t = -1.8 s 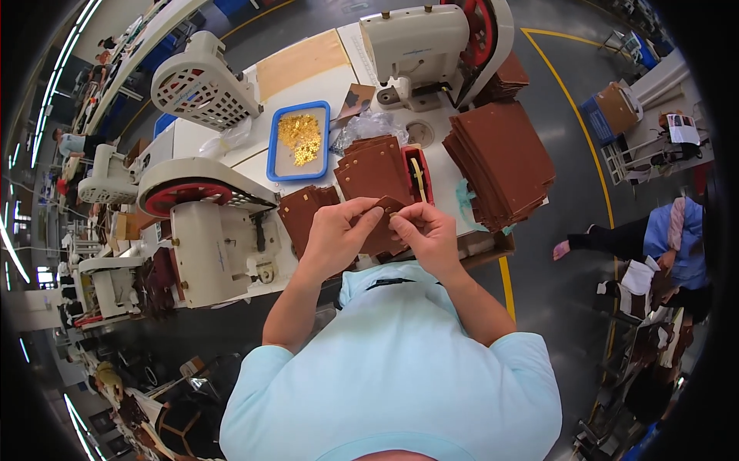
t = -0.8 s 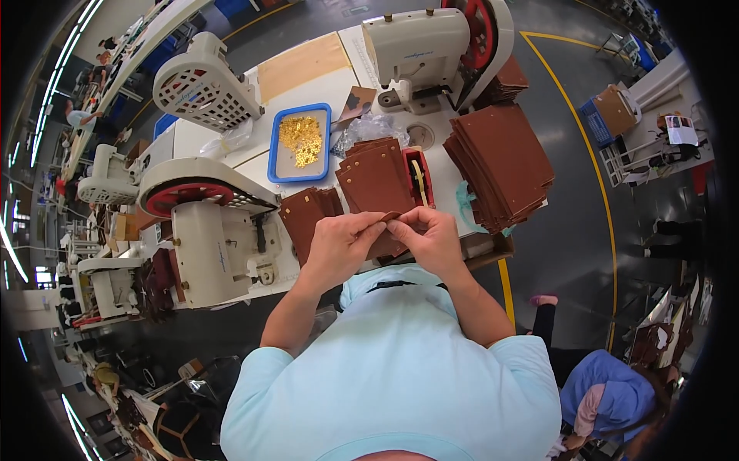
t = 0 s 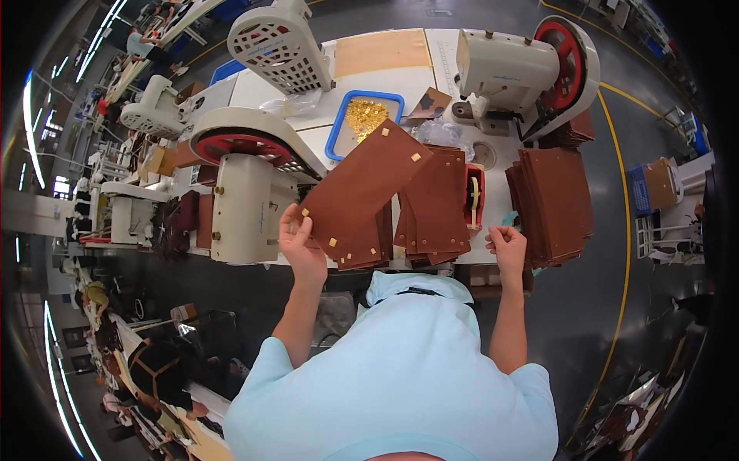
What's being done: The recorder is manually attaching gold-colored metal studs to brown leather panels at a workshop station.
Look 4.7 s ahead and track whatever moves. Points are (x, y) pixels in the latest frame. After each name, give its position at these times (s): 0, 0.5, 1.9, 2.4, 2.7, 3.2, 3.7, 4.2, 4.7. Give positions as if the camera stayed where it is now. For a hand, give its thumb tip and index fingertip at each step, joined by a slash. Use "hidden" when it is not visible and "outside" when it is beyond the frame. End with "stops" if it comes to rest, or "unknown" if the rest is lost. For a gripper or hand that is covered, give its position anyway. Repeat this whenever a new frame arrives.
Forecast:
brown leather panel with gold studs: (360, 190) (370, 231) stops
brown leather panel with gold studs: (436, 205) (436, 205) (436, 205) (446, 210) (471, 226) (472, 235) (470, 229) (466, 226) (396, 217)
left hand: (305, 218)/(293, 205) (343, 258)/(325, 247) (413, 171)/(409, 155) (416, 161)/(412, 155) (429, 167)/(428, 165) (441, 212)/(446, 205) (442, 218)/(446, 209) (401, 200)/(409, 198) (399, 211)/(406, 199)
right hand: (492, 227)/(490, 233) (484, 221)/(493, 219) (467, 229)/(467, 234) (472, 230)/(474, 233) (497, 214)/(494, 215) (449, 226)/(449, 228) (451, 224)/(450, 227) (482, 200)/(481, 207) (476, 223)/(473, 225)

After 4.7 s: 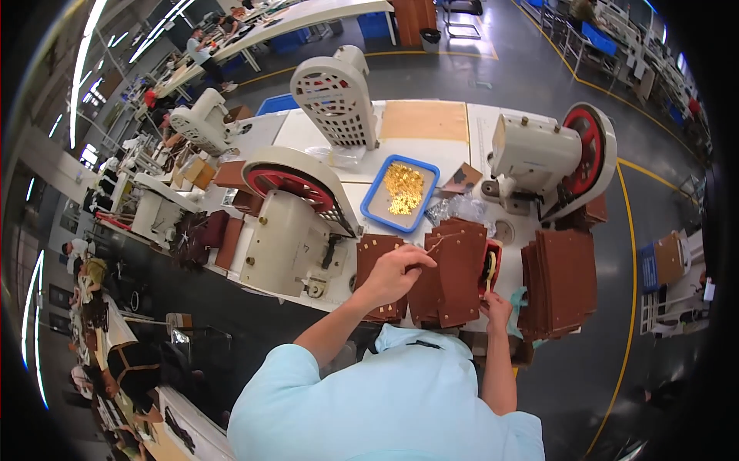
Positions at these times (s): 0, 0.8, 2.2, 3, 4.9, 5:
brown leather panel with gold studs: (436, 274) (439, 273) (446, 294) (452, 305) (445, 292) (441, 294)
left hand: (423, 272)/(431, 263) (430, 260)/(437, 241) (447, 285)/(452, 275) (448, 290)/(453, 280) (440, 276)/(437, 267) (436, 273)/(434, 263)
right hand: (486, 293)/(483, 295) (482, 299)/(478, 302) (456, 288)/(456, 287) (459, 287)/(461, 288) (486, 288)/(488, 290) (489, 286)/(488, 289)

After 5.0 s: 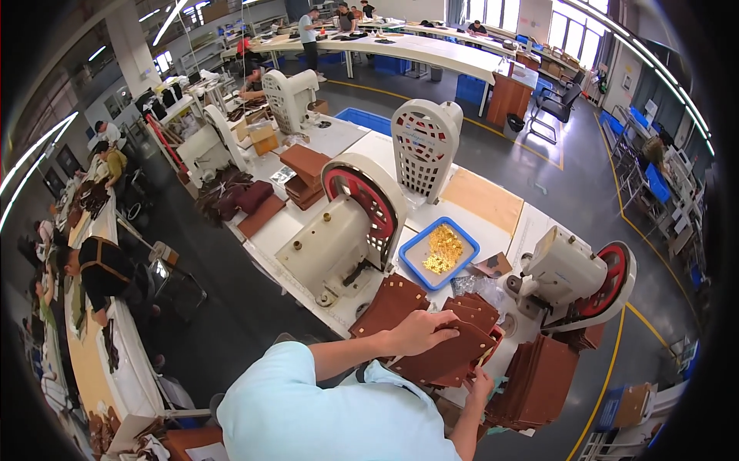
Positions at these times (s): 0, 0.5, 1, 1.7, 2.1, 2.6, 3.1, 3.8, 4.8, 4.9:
brown leather panel with gold studs: (448, 353) (446, 354) (449, 355) (450, 352) (450, 346) (449, 350) (462, 344) (466, 342) (445, 352) (444, 352)
right hand: (474, 366)/(472, 369) (472, 369)/(467, 371) (470, 370)/(463, 374) (467, 374)/(463, 374) (468, 370)/(463, 374) (469, 381)/(468, 383) (477, 350)/(474, 350) (464, 339)/(461, 339) (472, 348)/(472, 351) (501, 354)/(498, 356)

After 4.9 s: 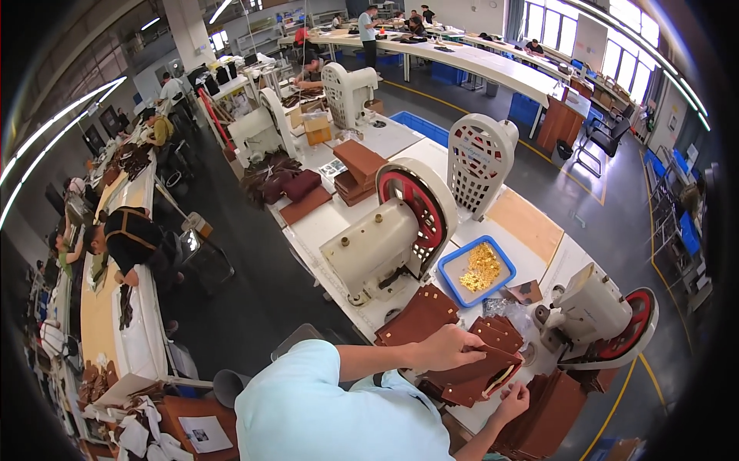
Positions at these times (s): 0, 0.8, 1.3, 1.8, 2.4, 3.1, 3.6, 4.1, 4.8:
brown leather panel with gold studs: (470, 371) (467, 376) (469, 379) (443, 382) (470, 371) (462, 368) (468, 371) (462, 372) (461, 358)
left hand: (480, 358)/(483, 347) (481, 366)/(487, 358) (486, 366)/(494, 358) (456, 369)/(479, 373) (471, 358)/(488, 343) (473, 358)/(488, 352) (477, 362)/(491, 357) (474, 360)/(487, 358) (462, 324)/(464, 322)
right hand: (516, 383)/(513, 385) (487, 393)/(486, 392) (483, 395)/(479, 395) (482, 395)/(478, 397) (511, 403)/(508, 404) (485, 362)/(482, 363) (486, 365)/(483, 365) (483, 363)/(478, 372) (489, 390)/(489, 389)

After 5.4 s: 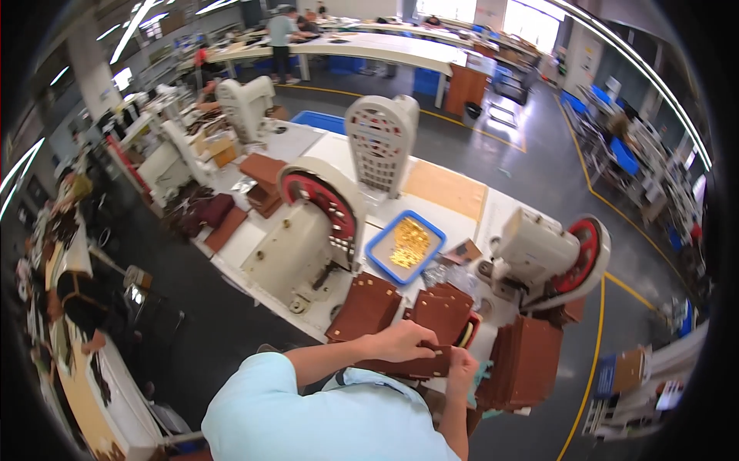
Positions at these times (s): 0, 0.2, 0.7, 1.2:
left hand: (431, 356)/(435, 346) (441, 357)/(446, 347) (438, 348)/(438, 341) (428, 325)/(425, 319)
right hand: (458, 348)/(447, 352) (479, 363)/(486, 364) (457, 358)/(457, 359) (465, 361)/(461, 361)

